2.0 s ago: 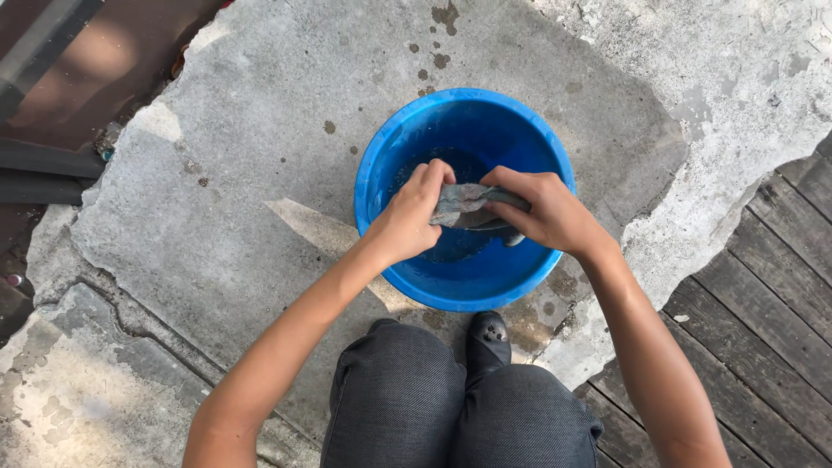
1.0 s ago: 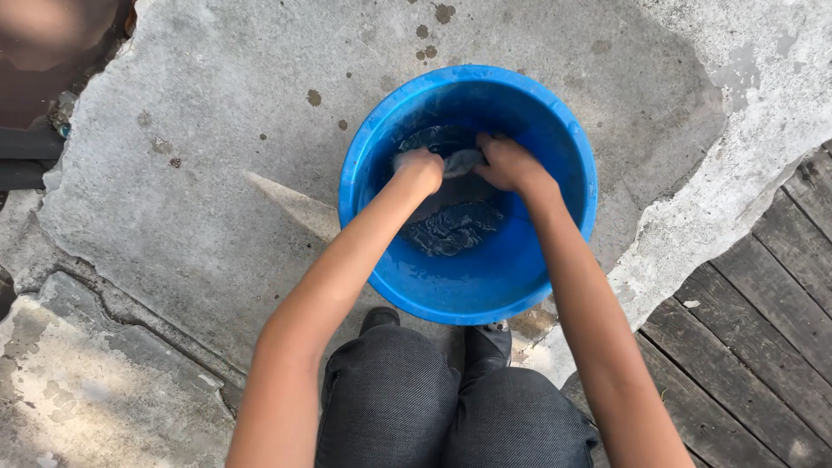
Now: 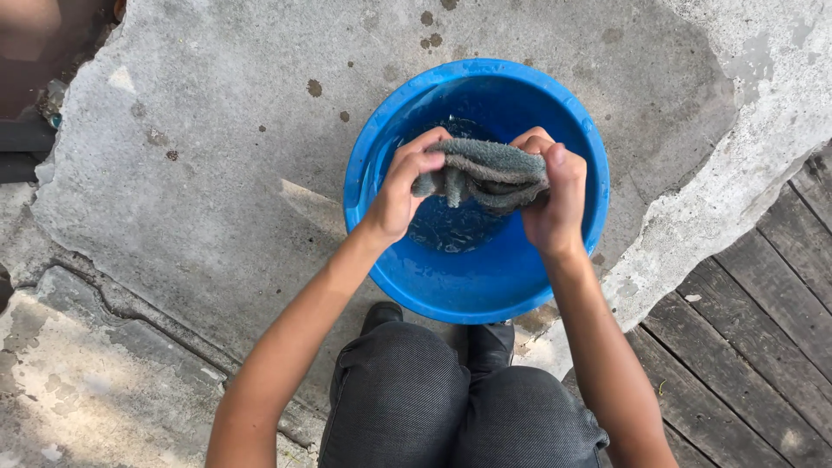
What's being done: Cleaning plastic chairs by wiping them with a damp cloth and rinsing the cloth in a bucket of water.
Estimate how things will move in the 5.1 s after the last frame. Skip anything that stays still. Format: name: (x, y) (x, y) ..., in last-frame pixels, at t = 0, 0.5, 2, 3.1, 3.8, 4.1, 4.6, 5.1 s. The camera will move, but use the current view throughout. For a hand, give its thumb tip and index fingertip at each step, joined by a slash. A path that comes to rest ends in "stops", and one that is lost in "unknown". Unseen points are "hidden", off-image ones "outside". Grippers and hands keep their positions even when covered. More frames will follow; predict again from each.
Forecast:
grey-blue cloth: (484, 173) (457, 195) (468, 217) (472, 211) hidden hidden hidden hidden
left hand: (444, 150)/(454, 162) (443, 171)/(433, 212) (451, 144)/(488, 172) (476, 192)/(483, 180) outside unknown
right hand: (534, 157)/(512, 180) (477, 130)/(492, 155) (434, 254)/(475, 177) (447, 203)/(472, 214) unknown

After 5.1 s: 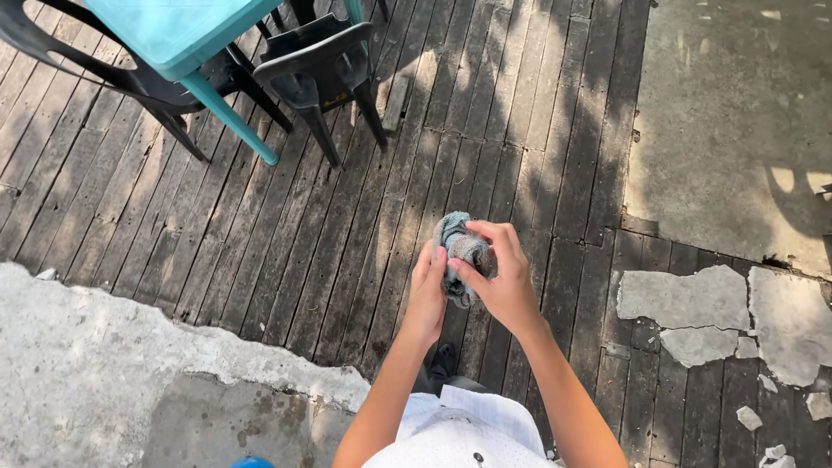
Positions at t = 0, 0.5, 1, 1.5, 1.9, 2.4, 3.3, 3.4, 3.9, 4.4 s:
grey-blue cloth: (462, 254) (454, 26) outside outside outside outside outside outside outside outside
left hand: (438, 249)/(454, 235) (429, 15)/(438, 9) outside outside outside outside outside outside outside outside
right hand: (455, 260)/(469, 226) (470, 42)/(489, 26) outside outside outside outside outside outside outside outside

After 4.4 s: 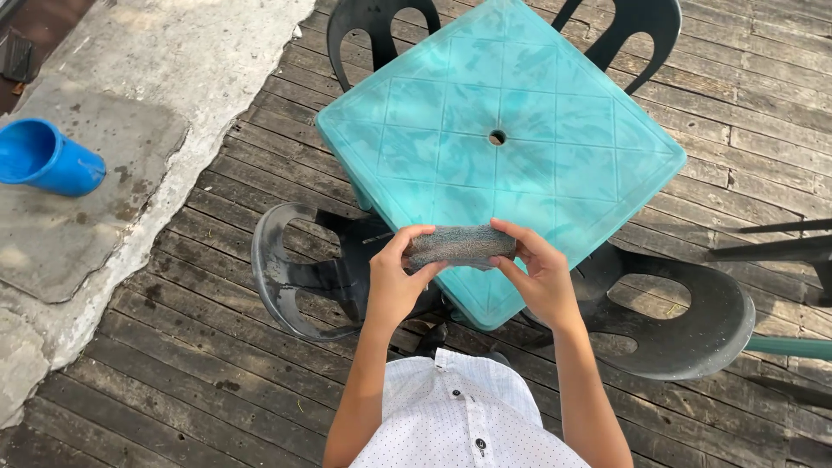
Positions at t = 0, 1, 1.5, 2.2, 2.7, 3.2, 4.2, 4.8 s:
grey-blue cloth: (460, 247) (429, 256) (414, 268) (395, 252) (374, 251) (397, 251) (465, 250) (591, 320)
left hand: (446, 264)/(433, 230) (419, 273)/(426, 247) (407, 258)/(391, 253) (368, 258)/(327, 218) (369, 270)/(357, 239) (383, 257)/(372, 247) (435, 272)/(449, 236) (582, 325)/(597, 295)
right hand: (493, 261)/(495, 222) (439, 263)/(444, 224) (437, 274)/(437, 265) (426, 224)/(433, 193) (399, 265)/(389, 229) (419, 248)/(423, 232) (481, 283)/(493, 216) (625, 321)/(627, 319)

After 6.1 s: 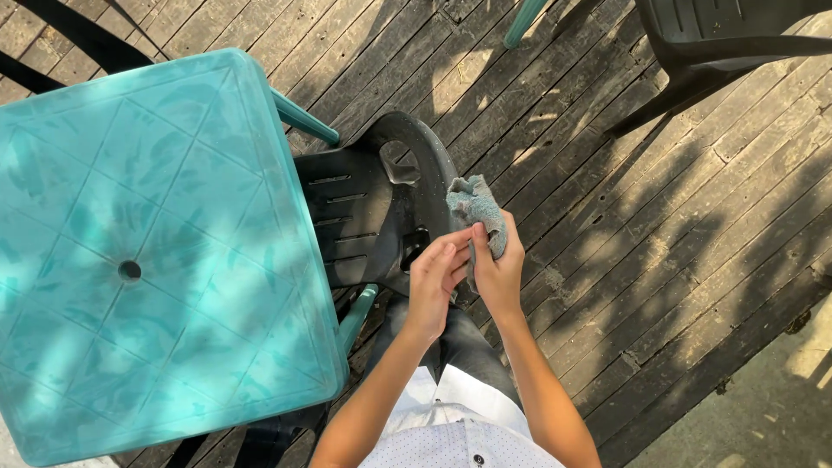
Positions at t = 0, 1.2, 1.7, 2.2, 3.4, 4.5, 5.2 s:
grey-blue cloth: (477, 213) (528, 202) (658, 207) (601, 196) (758, 196) (672, 111) (452, 70)
black plastic chair: (377, 211) (428, 199) (491, 156) (491, 156) (618, 196) (582, 166) (513, 135)
left hand: (450, 245)/(471, 230) (545, 216)/(523, 187) (688, 198)/(685, 181) (603, 161)/(597, 155) (750, 218)/(729, 200) (671, 97)/(655, 94) (436, 74)/(435, 66)
right hand: (477, 224)/(477, 215) (524, 217)/(532, 197) (652, 204)/(654, 197) (581, 202)/(604, 193) (739, 214)/(768, 202) (668, 119)/(687, 112) (461, 81)/(450, 69)

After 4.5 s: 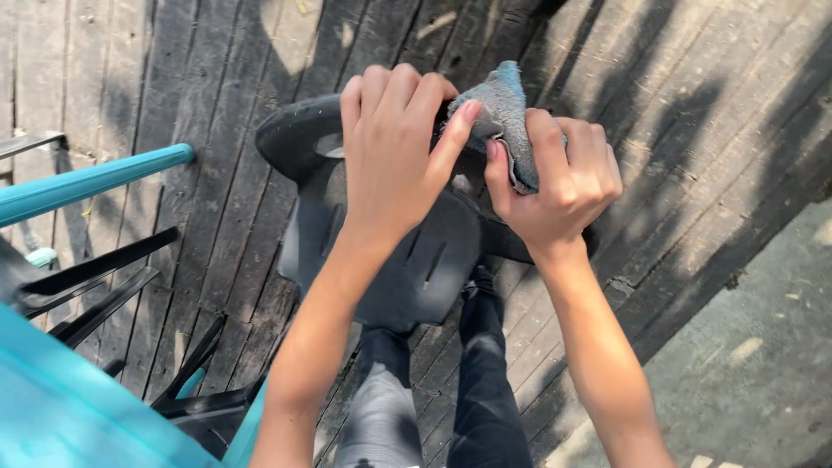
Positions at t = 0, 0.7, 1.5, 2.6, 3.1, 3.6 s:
grey-blue cloth: (501, 120) (86, 154) (163, 146) (228, 197) (246, 230) (285, 154)
black plastic chair: (410, 214) (283, 198) (274, 196) (294, 174) (333, 187) (333, 187)
left hand: (476, 107)/(448, 103) (52, 183)/(62, 153) (107, 221)/(110, 184) (216, 240)/(183, 227) (245, 259)/(214, 247) (236, 234)/(193, 204)
right hand: (498, 136)/(529, 115) (121, 164)/(72, 162) (178, 149)/(163, 145) (232, 188)/(228, 192) (265, 234)/(234, 235) (306, 163)/(265, 158)

